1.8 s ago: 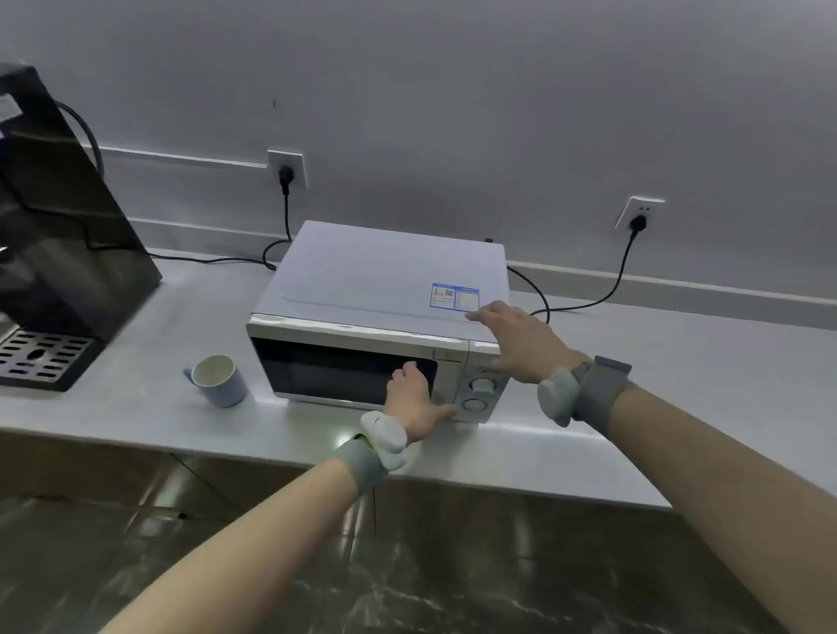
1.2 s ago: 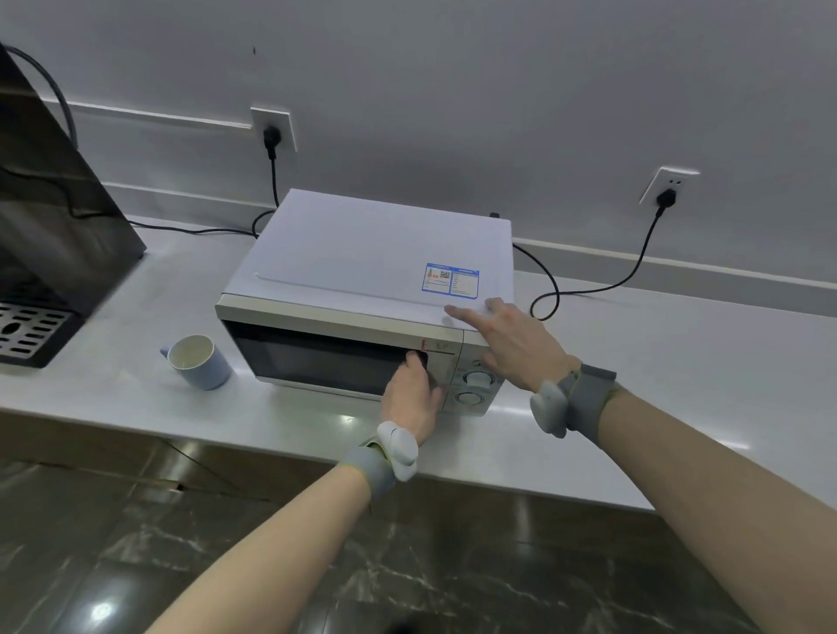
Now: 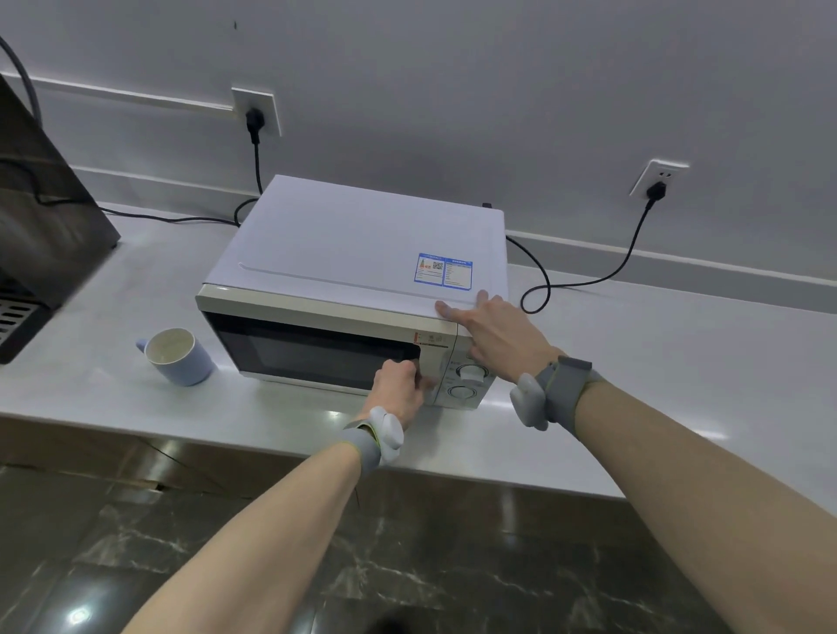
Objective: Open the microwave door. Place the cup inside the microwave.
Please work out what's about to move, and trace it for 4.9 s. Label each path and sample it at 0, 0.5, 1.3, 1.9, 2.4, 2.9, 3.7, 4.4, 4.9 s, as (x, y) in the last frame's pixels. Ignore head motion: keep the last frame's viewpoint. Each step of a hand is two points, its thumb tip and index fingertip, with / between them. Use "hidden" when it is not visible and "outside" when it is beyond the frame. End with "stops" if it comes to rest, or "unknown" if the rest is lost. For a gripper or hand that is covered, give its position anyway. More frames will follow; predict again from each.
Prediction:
microwave door: (330, 342) (328, 350) (318, 379) (307, 398) (266, 428) (209, 446) (170, 445) (185, 430) (185, 430)
left hand: (431, 379)/(419, 383) (418, 399)/(418, 400) (402, 454)/(398, 434) (287, 418)/(281, 424) (241, 454)/(225, 400) (157, 489)/(150, 409) (55, 526)/(86, 419) (5, 428)/(43, 402) outside
right hand: (482, 327)/(440, 293) (488, 333)/(443, 295) (439, 347)/(435, 330) (350, 407)/(355, 402) (271, 472)/(287, 459) (157, 511)/(184, 503) (54, 525)/(113, 515) (20, 439)/(13, 430) outside

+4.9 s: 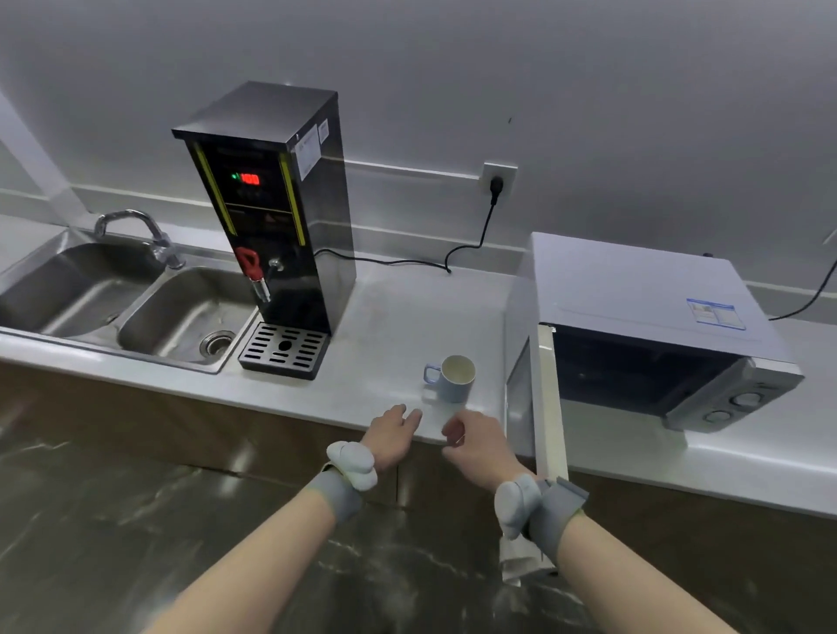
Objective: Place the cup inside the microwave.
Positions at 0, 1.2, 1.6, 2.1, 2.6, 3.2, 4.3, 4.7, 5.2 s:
light blue mug: (455, 379) (455, 379) (455, 379) (458, 376) (451, 377) (458, 406) (542, 576) outside outside
left hand: (418, 408)/(403, 404) (432, 412)/(412, 392) (429, 396)/(413, 364) (433, 390)/(424, 367) (421, 393)/(423, 372) (415, 403)/(419, 407) (470, 567)/(473, 572) outside outside
right hand: (445, 449)/(442, 431) (452, 419)/(469, 404) (454, 397)/(475, 383) (438, 380)/(464, 365) (431, 382)/(458, 367) (443, 429)/(478, 398) outside/(569, 567) outside outside

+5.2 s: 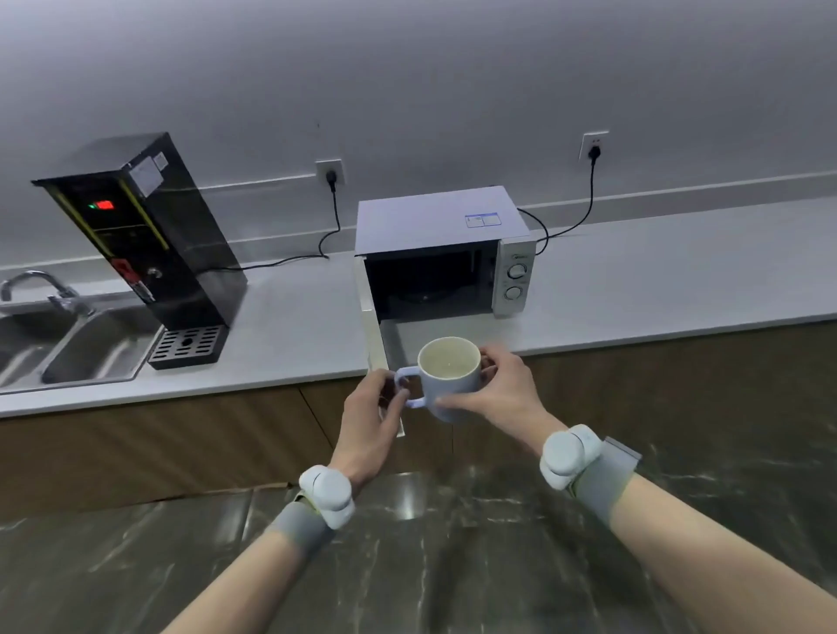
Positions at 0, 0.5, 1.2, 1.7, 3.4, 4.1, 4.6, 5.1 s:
light blue mug: (449, 375) (513, 348) (485, 291) (462, 275) (423, 270) stops
left hand: (406, 392)/(405, 388) (470, 364)/(470, 362) (450, 303)/(447, 293) (430, 293)/(426, 284) (410, 293)/(413, 297) (410, 289)/(415, 294) (411, 297)/(413, 293) (409, 264)/(411, 258)
right hand: (434, 402)/(463, 355) (501, 375)/(521, 331) (472, 311)/(492, 281) (451, 299)/(468, 272) unknown

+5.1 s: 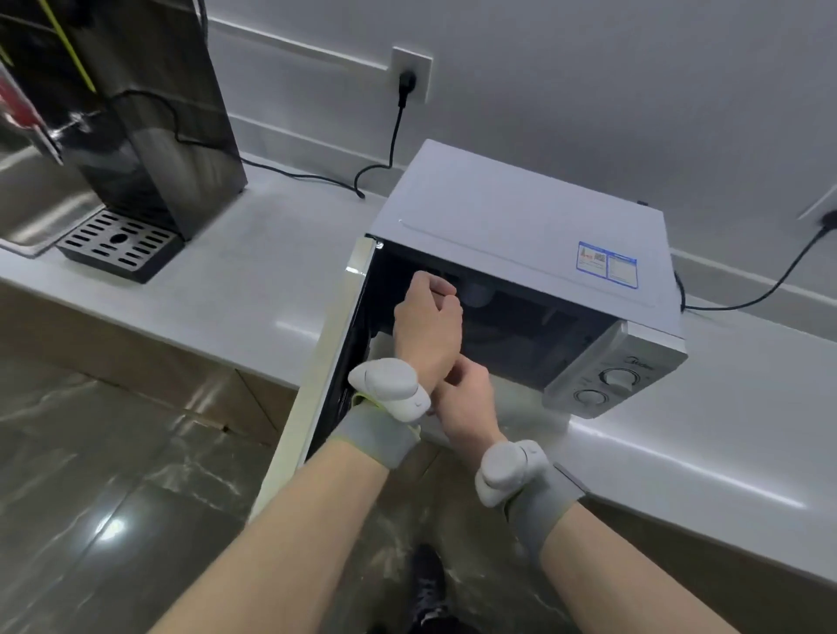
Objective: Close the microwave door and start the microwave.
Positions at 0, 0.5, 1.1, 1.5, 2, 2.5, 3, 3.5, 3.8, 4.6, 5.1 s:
microwave door: (327, 373) (322, 401) (325, 395) (366, 399) (426, 381) (454, 356) (468, 335) (471, 326) (474, 319) (472, 317) (469, 313)
left hand: (444, 299)/(453, 290) (373, 315)/(391, 304) (365, 335)/(366, 316) (389, 330)/(388, 302) (437, 336)/(433, 294) (516, 347)/(521, 289) (542, 320)/(533, 268) (530, 305)/(526, 265) (533, 299)/(527, 265) (533, 294)/(531, 267) (520, 280)/(522, 253)
right hand: (428, 377)/(423, 375) (302, 404)/(347, 406) (283, 446)/(330, 445) (357, 454)/(387, 443) (480, 421)/(507, 410) (541, 382)/(568, 348) (589, 381)/(643, 315) (596, 352)/(641, 305) (599, 347)/(633, 312) (603, 341)/(633, 316) (653, 403)/(652, 407)

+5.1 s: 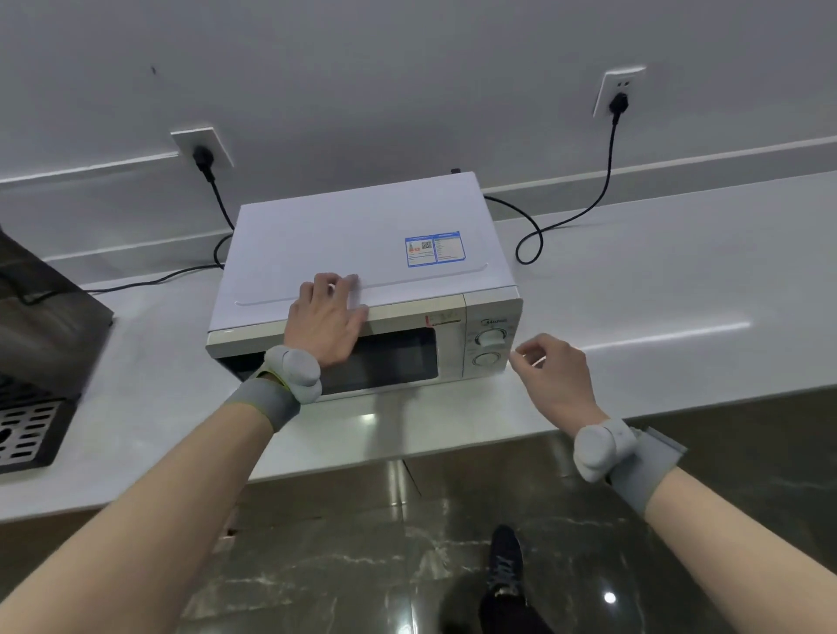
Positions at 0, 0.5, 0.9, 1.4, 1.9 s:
right hand: (514, 353)/(518, 355) (498, 369)/(501, 388) (491, 360)/(497, 372) (502, 371)/(494, 379) (496, 371)/(492, 380)

